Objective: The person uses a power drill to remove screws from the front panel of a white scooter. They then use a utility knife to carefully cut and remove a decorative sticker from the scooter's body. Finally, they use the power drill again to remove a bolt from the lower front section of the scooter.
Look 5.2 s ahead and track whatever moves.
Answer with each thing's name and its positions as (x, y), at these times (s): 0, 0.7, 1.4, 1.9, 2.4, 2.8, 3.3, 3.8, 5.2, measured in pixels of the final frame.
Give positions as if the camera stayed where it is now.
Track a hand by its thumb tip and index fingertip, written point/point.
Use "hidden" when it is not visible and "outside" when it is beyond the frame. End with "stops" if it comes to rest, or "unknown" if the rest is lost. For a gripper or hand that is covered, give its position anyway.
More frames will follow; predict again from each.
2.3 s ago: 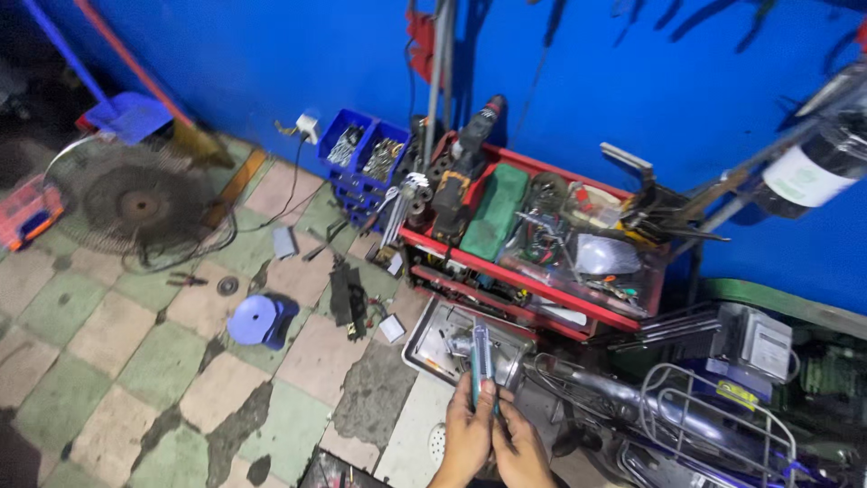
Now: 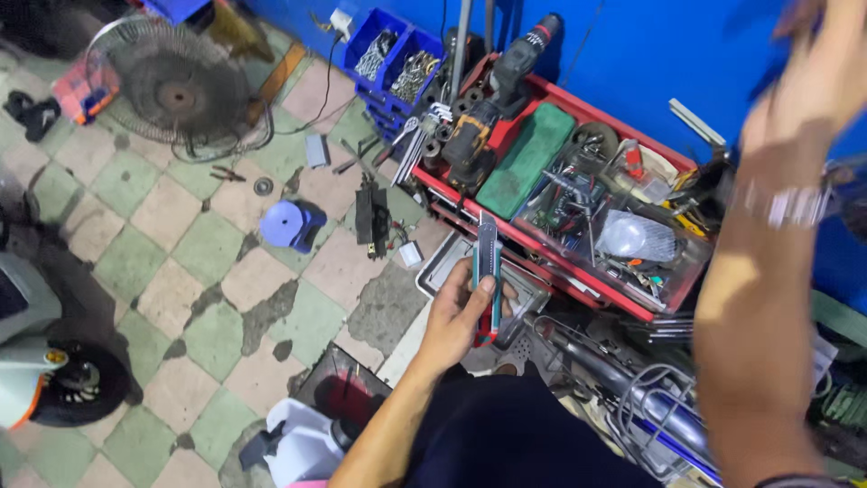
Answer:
teal and red utility knife: (488, 281) (463, 334) (454, 328) (472, 356) (470, 352) (468, 355) (473, 362) (449, 364) (463, 329)
dark metal pliers: hidden (531, 317) (510, 320) (524, 340) (514, 351) (511, 357) (516, 365) (520, 337) (496, 341)
left hand: (493, 284)/(500, 267) (466, 347)/(473, 317) (454, 348)/(462, 309) (472, 370)/(476, 367) (471, 361)/(472, 365) (470, 364)/(468, 367) (483, 362)/(477, 371) (461, 340)/(458, 363) (480, 310)/(477, 317)
right hand: (808, 28)/(812, 10) (545, 342)/(525, 343) (513, 342)/(508, 332) (518, 351)/(533, 366) (505, 365)/(512, 371) (507, 365)/(527, 365) (508, 380)/(512, 402) (515, 351)/(514, 371) (503, 347)/(494, 353)

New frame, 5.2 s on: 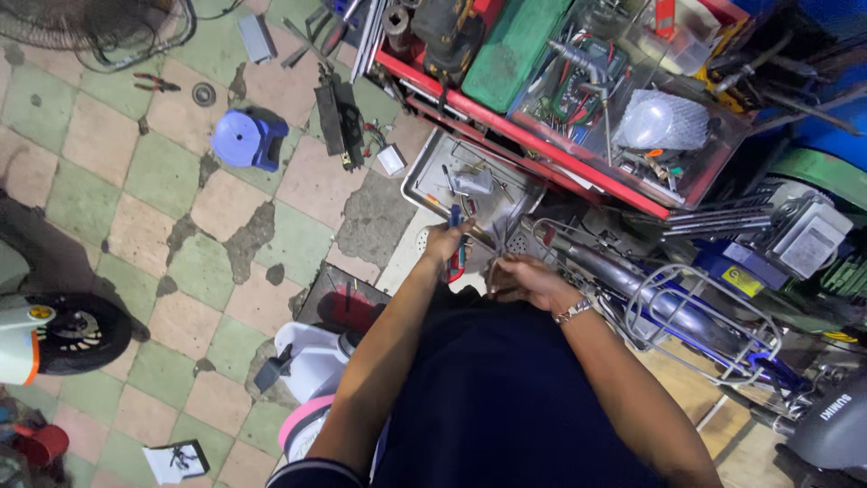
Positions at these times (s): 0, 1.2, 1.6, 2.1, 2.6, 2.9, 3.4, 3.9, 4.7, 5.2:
teal and red utility knife: (455, 244) (628, 400) outside outside outside outside outside outside outside outside
left hand: (472, 223)/(470, 230) (638, 404)/(652, 392) outside outside outside outside outside outside stops
right hand: (501, 260)/(491, 268) (616, 415)/(605, 388) outside outside outside outside outside outside outside outside

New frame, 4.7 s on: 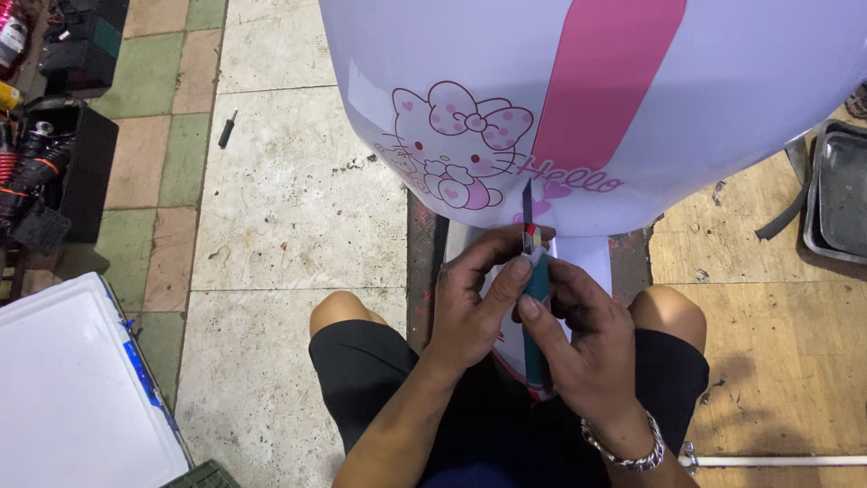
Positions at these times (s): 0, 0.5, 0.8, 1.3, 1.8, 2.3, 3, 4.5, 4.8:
teal and red utility knife: (535, 301) (539, 293) (541, 292) (545, 288) (556, 290) (565, 286) (576, 283) (660, 241) (668, 239)
left hand: (525, 264)/(540, 237) (529, 259)/(543, 234) (532, 254)/(537, 232) (535, 255)/(542, 240) (543, 259)/(547, 243) (549, 260)/(551, 246) (560, 261)/(559, 249) (611, 239)/(624, 249) (617, 236)/(631, 247)
right hand: (525, 303)/(535, 262) (528, 296)/(535, 254) (530, 291)/(534, 255) (534, 294)/(543, 254) (544, 296)/(554, 257) (551, 300)/(564, 259) (564, 299)/(581, 260) (650, 275)/(690, 232) (658, 280)/(700, 239)

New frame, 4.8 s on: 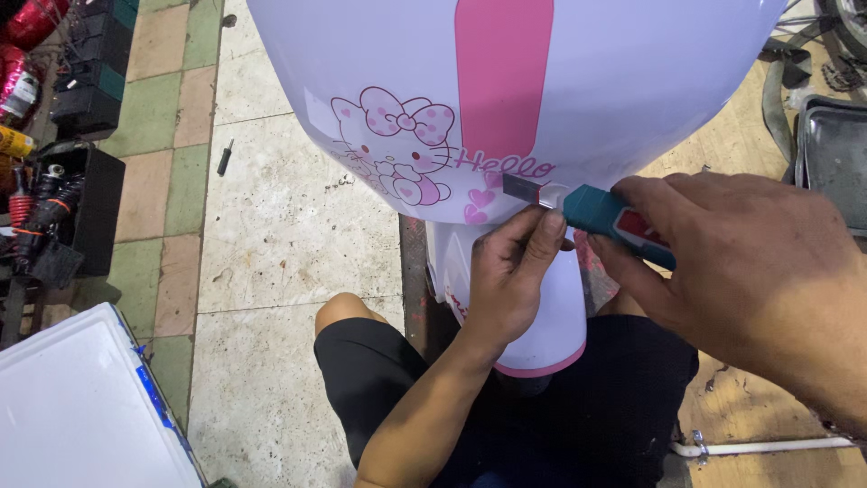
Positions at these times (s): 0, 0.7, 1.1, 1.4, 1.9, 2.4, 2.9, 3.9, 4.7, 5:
teal and red utility knife: (607, 218) (518, 266) (513, 262) (511, 262) (503, 266) (496, 265) (504, 289) (493, 297) (474, 263) (471, 260)
left hand: (556, 219)/(577, 229) (537, 251)/(522, 215) (535, 245)/(519, 210) (533, 243)/(518, 210) (527, 245)/(515, 213) (522, 247)/(508, 215) (519, 159)/(498, 155) (485, 171)/(482, 152) (493, 250)/(479, 217) (494, 250)/(483, 216)
right hand: (601, 258)/(639, 216) (523, 280)/(516, 253) (520, 273)/(511, 248) (520, 273)/(511, 246) (512, 275)/(502, 253) (508, 279)/(498, 254) (520, 293)/(500, 267) (507, 299)/(488, 277) (492, 271)/(480, 250) (491, 270)/(480, 246)

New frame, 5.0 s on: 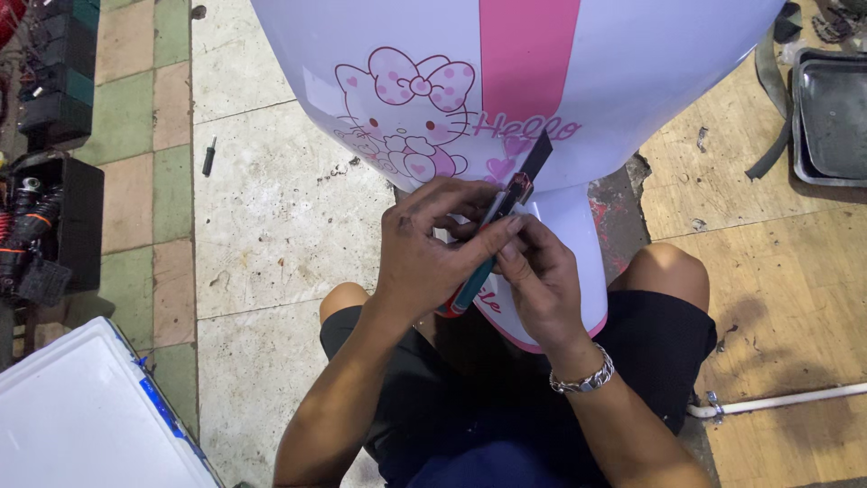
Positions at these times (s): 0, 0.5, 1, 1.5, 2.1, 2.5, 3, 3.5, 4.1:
teal and red utility knife: (488, 236) (489, 234) (487, 233) (487, 233) (474, 232) (463, 227) (441, 199) (419, 171) (396, 181)
left hand: (514, 222)/(500, 188) (517, 219)/(501, 186) (516, 219)/(502, 186) (516, 219)/(503, 187) (505, 214)/(488, 185) (496, 218)/(473, 188) (477, 204)/(445, 171) (449, 187)/(421, 139) (423, 202)/(395, 154)
right hand: (508, 245)/(493, 222) (512, 241)/(496, 215) (511, 241)/(494, 216) (511, 244)/(496, 216) (499, 238)/(478, 212) (487, 234)/(463, 210) (465, 226)/(435, 207) (436, 210)/(405, 187) (410, 230)/(382, 203)

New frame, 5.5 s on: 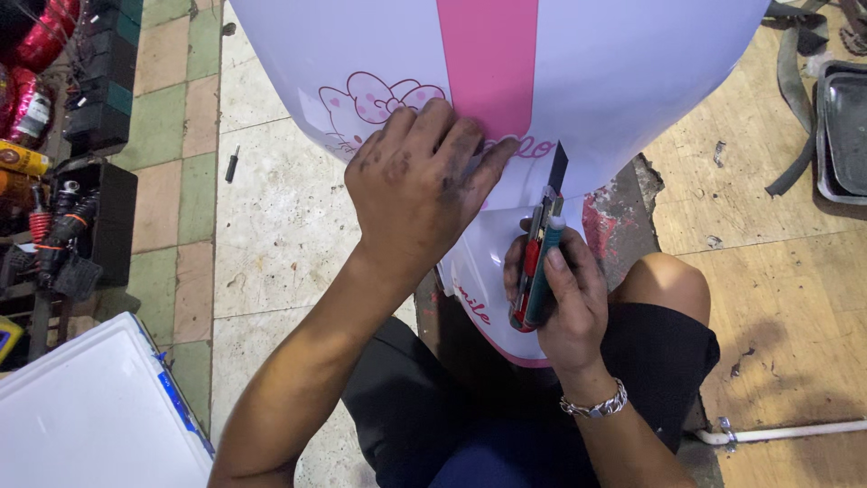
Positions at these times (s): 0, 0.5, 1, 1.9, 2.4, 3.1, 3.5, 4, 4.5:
teal and red utility knife: (539, 253) (543, 251) (544, 257) (553, 257) (560, 257) (556, 255) (550, 262) (536, 265) (533, 264)
left hand: (509, 143)/(472, 133) (518, 138)/(480, 135) (517, 135)/(477, 146) (515, 181)/(496, 155) (530, 196)/(515, 151) (488, 197)/(499, 154) (466, 193)/(483, 151) (480, 160)/(466, 174) (473, 157)/(465, 168)
right hand: (552, 253)/(525, 228) (558, 248)/(531, 224) (560, 251)/(531, 229) (570, 252)/(548, 229) (578, 253)/(563, 226) (572, 251)/(552, 229) (563, 256)/(543, 233) (549, 261)/(527, 240) (544, 258)/(524, 238)

